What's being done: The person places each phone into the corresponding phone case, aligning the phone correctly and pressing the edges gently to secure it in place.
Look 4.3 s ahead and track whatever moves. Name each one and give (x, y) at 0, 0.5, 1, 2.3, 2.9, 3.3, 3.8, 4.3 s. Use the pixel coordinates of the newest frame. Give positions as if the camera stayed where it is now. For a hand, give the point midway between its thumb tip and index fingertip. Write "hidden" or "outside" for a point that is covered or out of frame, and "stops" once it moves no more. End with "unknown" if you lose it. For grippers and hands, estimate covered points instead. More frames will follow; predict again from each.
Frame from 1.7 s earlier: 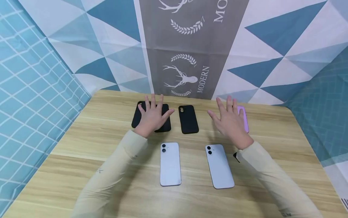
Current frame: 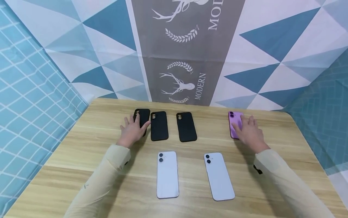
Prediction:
left hand: (139, 118) (137, 122) (135, 124) (132, 126) (129, 126) (129, 127) (127, 127) (127, 124)
right hand: (236, 119) (237, 123) (237, 127) (236, 127) (243, 124) (242, 123) (243, 121) (244, 120)

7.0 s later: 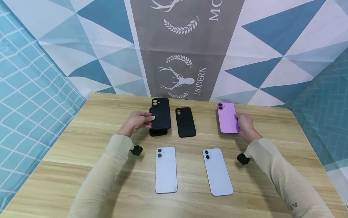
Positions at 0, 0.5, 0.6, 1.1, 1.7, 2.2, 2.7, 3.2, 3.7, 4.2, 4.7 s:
black phone case: (161, 113) (163, 114) (164, 114) (165, 114) (167, 114) (168, 115) (170, 115) (172, 115) (173, 115) (176, 115) (178, 115)
left hand: (150, 117) (151, 117) (152, 117) (153, 117) (155, 117) (157, 117) (159, 118) (161, 118) (163, 118) (165, 118) (168, 117)

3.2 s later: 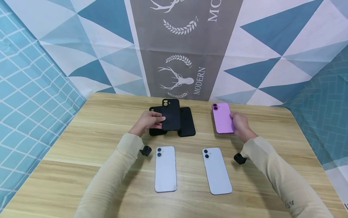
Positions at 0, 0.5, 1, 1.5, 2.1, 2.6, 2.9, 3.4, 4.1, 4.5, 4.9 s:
black phone case: (171, 114) (173, 115) (175, 115) (178, 114) (182, 115) (186, 115) (189, 116) (193, 117) (198, 116) (201, 116) (201, 116)
pink smartphone: (223, 118) (222, 118) (222, 118) (221, 119) (218, 119) (218, 119) (218, 118) stops
left hand: (160, 117) (163, 117) (165, 118) (168, 117) (172, 117) (175, 118) (178, 119) (182, 119) (187, 119) (191, 119) (191, 119)
right hand: (229, 114) (229, 114) (227, 114) (226, 115) (224, 115) (224, 115) (224, 115) (223, 115) (223, 113) (222, 112) (220, 111)

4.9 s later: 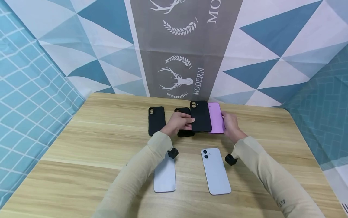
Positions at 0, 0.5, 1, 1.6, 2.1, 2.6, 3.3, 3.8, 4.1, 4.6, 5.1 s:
black phone case: (201, 116) (204, 117) (206, 118) (208, 118) (210, 119) (210, 120) (209, 119) (209, 120) (207, 122) (203, 129) (202, 130)
pink smartphone: (215, 117) (214, 118) (213, 119) (211, 119) (210, 120) (210, 120) (209, 120) (209, 120) (207, 122) (203, 129) (202, 130)
left hand: (190, 119) (194, 120) (196, 122) (199, 122) (201, 123) (202, 125) (202, 126) (196, 118) (192, 114) (188, 118) (187, 121)
right hand: (219, 111) (216, 111) (215, 112) (213, 113) (214, 113) (214, 113) (209, 116) (208, 115) (206, 116) (200, 122) (198, 123)

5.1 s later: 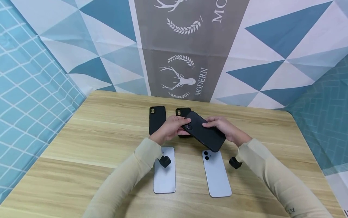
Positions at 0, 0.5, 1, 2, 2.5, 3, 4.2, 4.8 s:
black phone case: (203, 131) (200, 121) (193, 114) (188, 113) (184, 113) (184, 115) (186, 115) (187, 117)
pink smartphone: (203, 131) (200, 121) (193, 114) (188, 113) (184, 113) (184, 115) (186, 115) (187, 117)
left hand: (189, 121) (182, 114) (175, 112) (195, 120) (193, 117) (192, 119) (185, 118) (182, 121)
right hand: (200, 124) (209, 117) (204, 123) (200, 118) (200, 118) (199, 119) (198, 120) (206, 117)

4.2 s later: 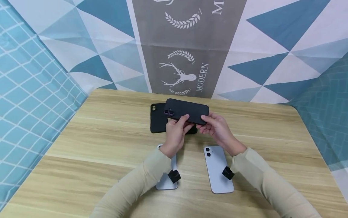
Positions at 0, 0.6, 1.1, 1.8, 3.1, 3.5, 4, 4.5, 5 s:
black phone case: (186, 112) (187, 114) (196, 122) (201, 128) (203, 115) (201, 112) (199, 115) (199, 109) (194, 108)
pink smartphone: (186, 112) (187, 114) (196, 122) (201, 128) (203, 116) (201, 113) (199, 116) (199, 112) (194, 111)
left hand: (186, 115) (182, 118) (189, 125) (194, 130) (188, 123) (185, 119) (181, 117) (180, 115) (203, 121)
right hand: (199, 117) (207, 114) (200, 110) (197, 115) (214, 109) (215, 108) (215, 113) (215, 110) (209, 112)

